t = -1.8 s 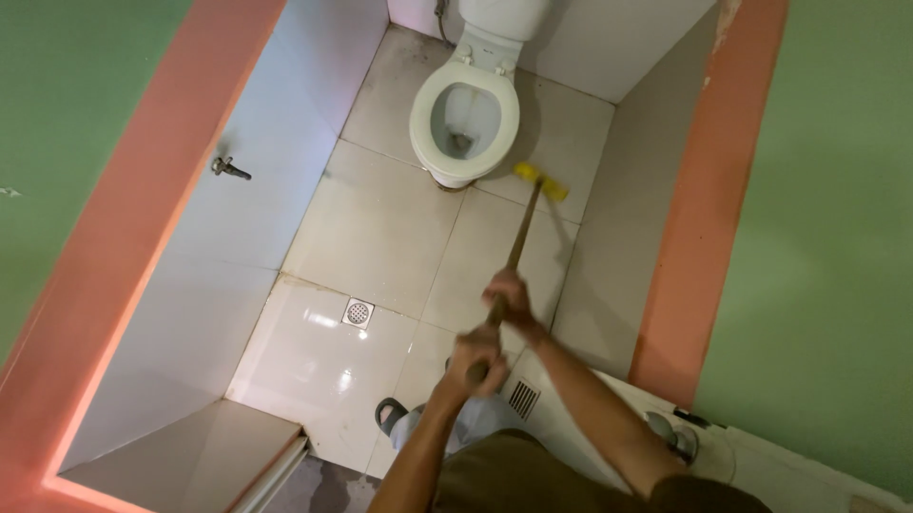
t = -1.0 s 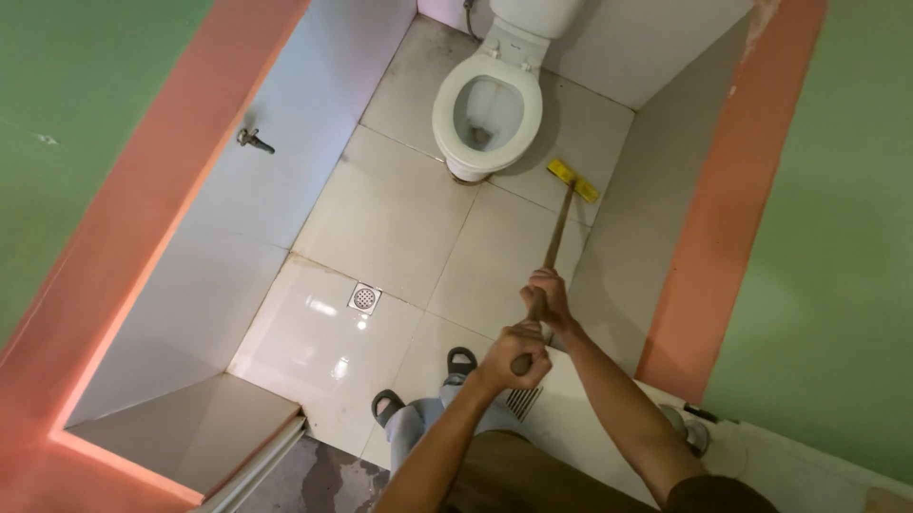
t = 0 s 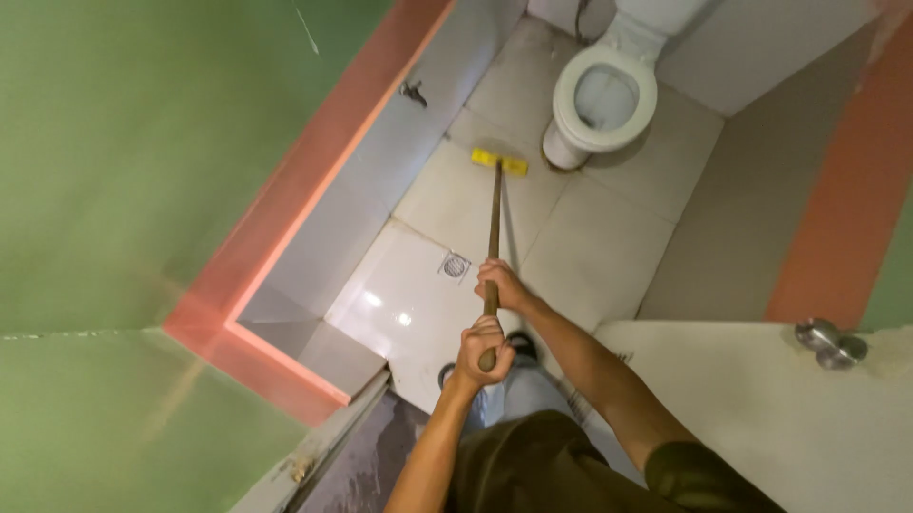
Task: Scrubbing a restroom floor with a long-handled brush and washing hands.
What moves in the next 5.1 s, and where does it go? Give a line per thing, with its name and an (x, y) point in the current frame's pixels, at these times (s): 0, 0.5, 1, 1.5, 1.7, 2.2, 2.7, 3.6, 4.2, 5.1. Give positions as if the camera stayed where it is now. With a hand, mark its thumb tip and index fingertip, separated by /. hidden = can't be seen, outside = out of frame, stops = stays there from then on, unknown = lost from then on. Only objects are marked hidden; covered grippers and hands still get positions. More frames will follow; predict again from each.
long wooden-handled brush with yellow head: (494, 242) (477, 244) (509, 211) (537, 178) (546, 150) (547, 185) (511, 184) (529, 194) (554, 164) (562, 128)
left hand: (508, 345)/(499, 357) (495, 355)/(486, 372) (538, 301)/(520, 327) (571, 258)/(553, 280) (572, 224)/(560, 239) (607, 270)/(593, 284) (543, 272)/(536, 291) (564, 294)/(546, 309) (587, 262)/(573, 270) (600, 200)/(587, 215)
right hand: (477, 287)/(492, 290) (458, 301)/(475, 305) (478, 271)/(501, 275) (501, 246)/(520, 249) (516, 209)/(525, 216) (520, 252)/(530, 259) (477, 257)/(485, 261) (502, 251)/(518, 257) (527, 225)/(538, 226) (540, 172)/(542, 169)

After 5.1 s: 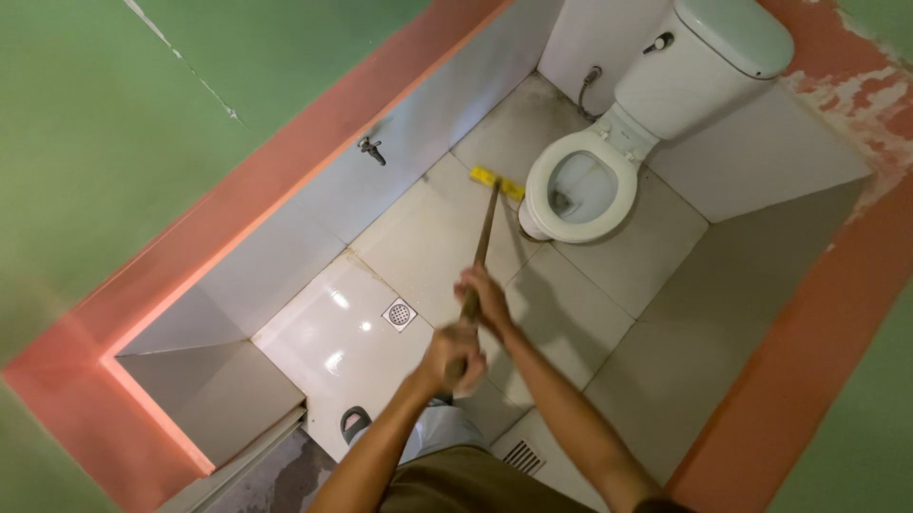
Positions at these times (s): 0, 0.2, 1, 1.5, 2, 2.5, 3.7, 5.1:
long wooden-handled brush with yellow head: (482, 248) (488, 225) (347, 360) (306, 393) (318, 412) (328, 430) outside outside
left hand: (484, 356)/(467, 368) (492, 320)/(470, 333) outside outside outside outside outside outside
right hand: (461, 278)/(467, 272) (461, 262)/(473, 263) (330, 390)/(344, 398) (295, 417)/(310, 428) (311, 433)/(326, 441) (320, 444)/(336, 454) outside outside

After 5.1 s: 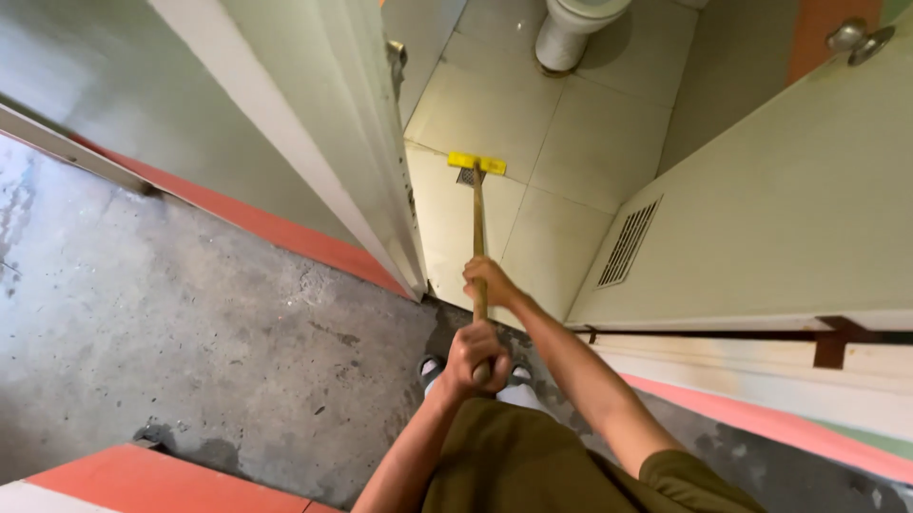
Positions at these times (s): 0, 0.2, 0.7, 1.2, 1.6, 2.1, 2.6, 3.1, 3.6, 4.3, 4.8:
long wooden-handled brush with yellow head: (478, 239) (465, 257) (464, 257) (566, 247) (588, 269) (601, 337) (585, 318) (601, 300) (613, 306) (490, 356) (434, 380)
left hand: (500, 354)/(499, 362) (492, 392)/(487, 400) (472, 383)/(459, 392) (585, 350)/(559, 363) (607, 372)/(584, 395) (626, 479)/(603, 489) (611, 439)/(573, 450) (624, 408)/(591, 423) (633, 417)/(604, 438) (412, 488)/(386, 503) outside
right hand: (466, 287)/(477, 291) (449, 311)/(464, 314) (445, 308)/(461, 310) (536, 283)/(551, 289) (540, 303)/(556, 312) (545, 369)/(562, 374) (539, 335)/(552, 340) (566, 316)/(585, 321) (569, 326)/(588, 328) (447, 364)/(462, 370) (413, 378)/(419, 393)

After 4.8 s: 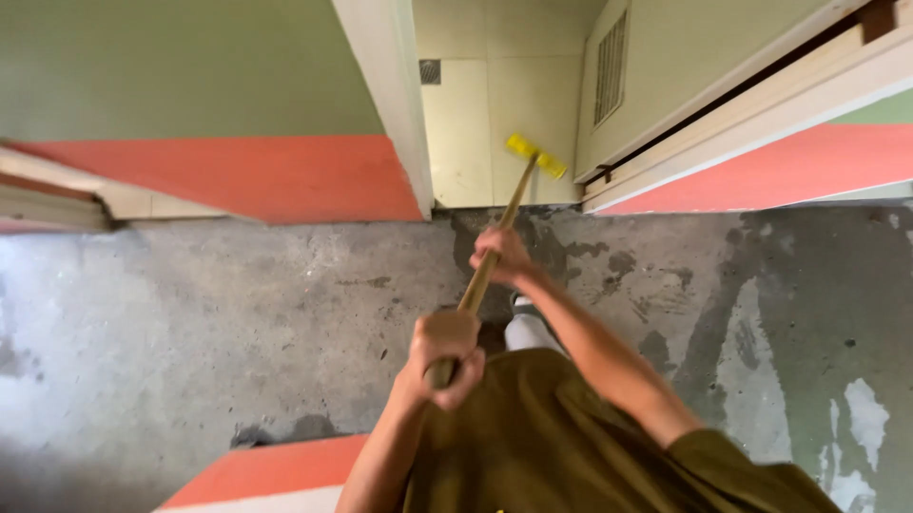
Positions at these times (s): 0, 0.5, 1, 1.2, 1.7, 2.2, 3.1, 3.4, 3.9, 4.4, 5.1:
long wooden-handled brush with yellow head: (505, 225) (513, 251) (585, 251) (619, 295) (552, 346) (299, 484) outside outside outside outside outside
left hand: (475, 358)/(453, 371) (513, 418)/(497, 435) (710, 395)/(707, 415) (754, 438)/(752, 459) (634, 472)/(619, 500) outside outside outside outside outside outside
right hand: (473, 255)/(485, 265) (465, 288)/(485, 297) (551, 285)/(561, 279) (567, 310)/(577, 304) (505, 318)/(528, 318) (326, 421)/(343, 407) outside outside outside outside outside

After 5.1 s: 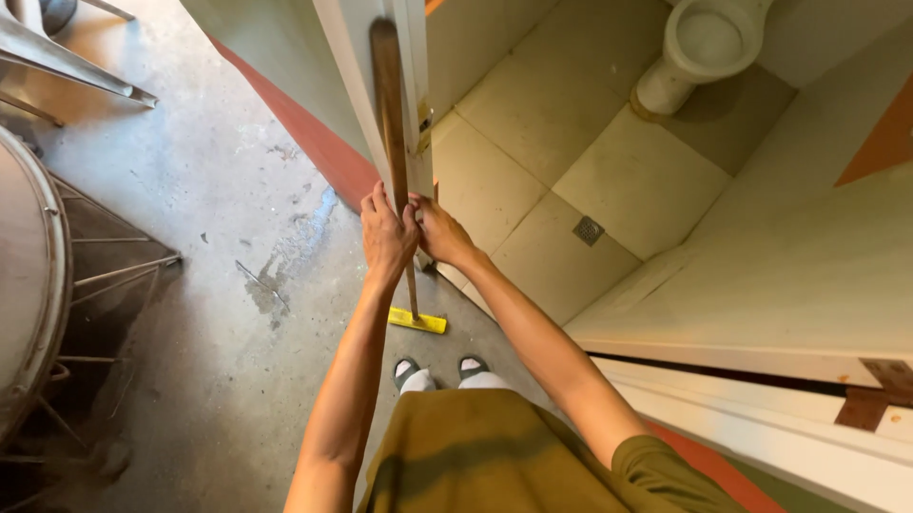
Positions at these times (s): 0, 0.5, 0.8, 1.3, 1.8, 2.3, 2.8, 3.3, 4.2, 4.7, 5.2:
metal tap handle: hidden hidden hidden hidden hidden hidden (357, 5) (357, 5) (357, 5) (357, 5) (367, 33)
left hand: (413, 210)/(382, 181) (426, 268)/(416, 253) (406, 308)/(400, 296) (279, 359)/(272, 347) (174, 345)/(172, 337) (138, 203)/(139, 199) (139, 89)/(147, 86) outside outside outside (346, 34)/(348, 43)
right hand: (419, 232)/(410, 198) (435, 277)/(430, 277) (407, 314)/(411, 314) (264, 364)/(267, 367) (162, 340)/(163, 345) (137, 198)/(138, 202) (141, 83)/(141, 88) outside outside outside (360, 26)/(362, 40)

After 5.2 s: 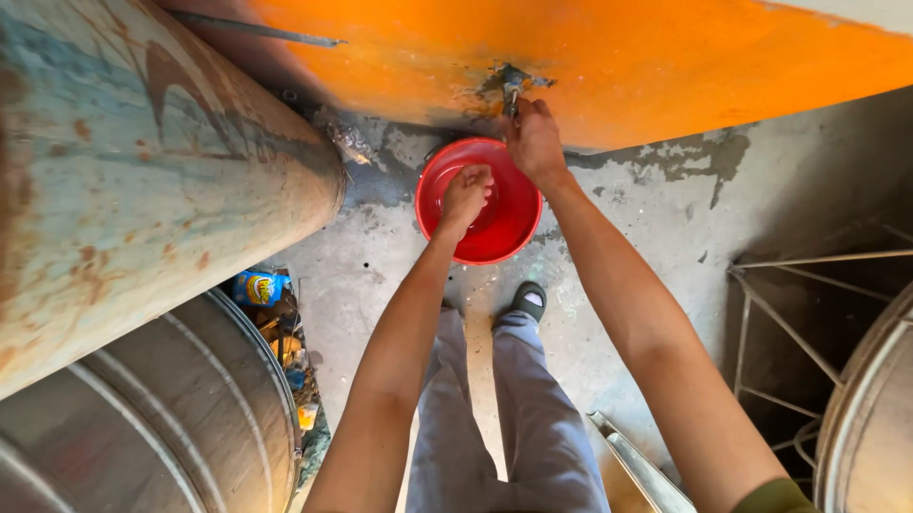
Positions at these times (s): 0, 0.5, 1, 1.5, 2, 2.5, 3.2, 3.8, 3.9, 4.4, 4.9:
left hand: (487, 174)/(489, 171) (474, 158)/(482, 155) (469, 144)/(483, 142) (460, 148)/(475, 145) (463, 144)/(476, 144) (452, 189)/(458, 189) (440, 204)/(442, 204) (463, 152)/(473, 149) stops
right hand: (498, 120)/(512, 109) (526, 139)/(498, 105) (508, 143)/(494, 132) (515, 149)/(498, 148) (506, 152)/(497, 148) (497, 188)/(496, 184) (484, 207)/(490, 201) (506, 196)/(503, 178) (520, 183)/(515, 165) (530, 139)/(510, 136) (518, 140)/(499, 138)

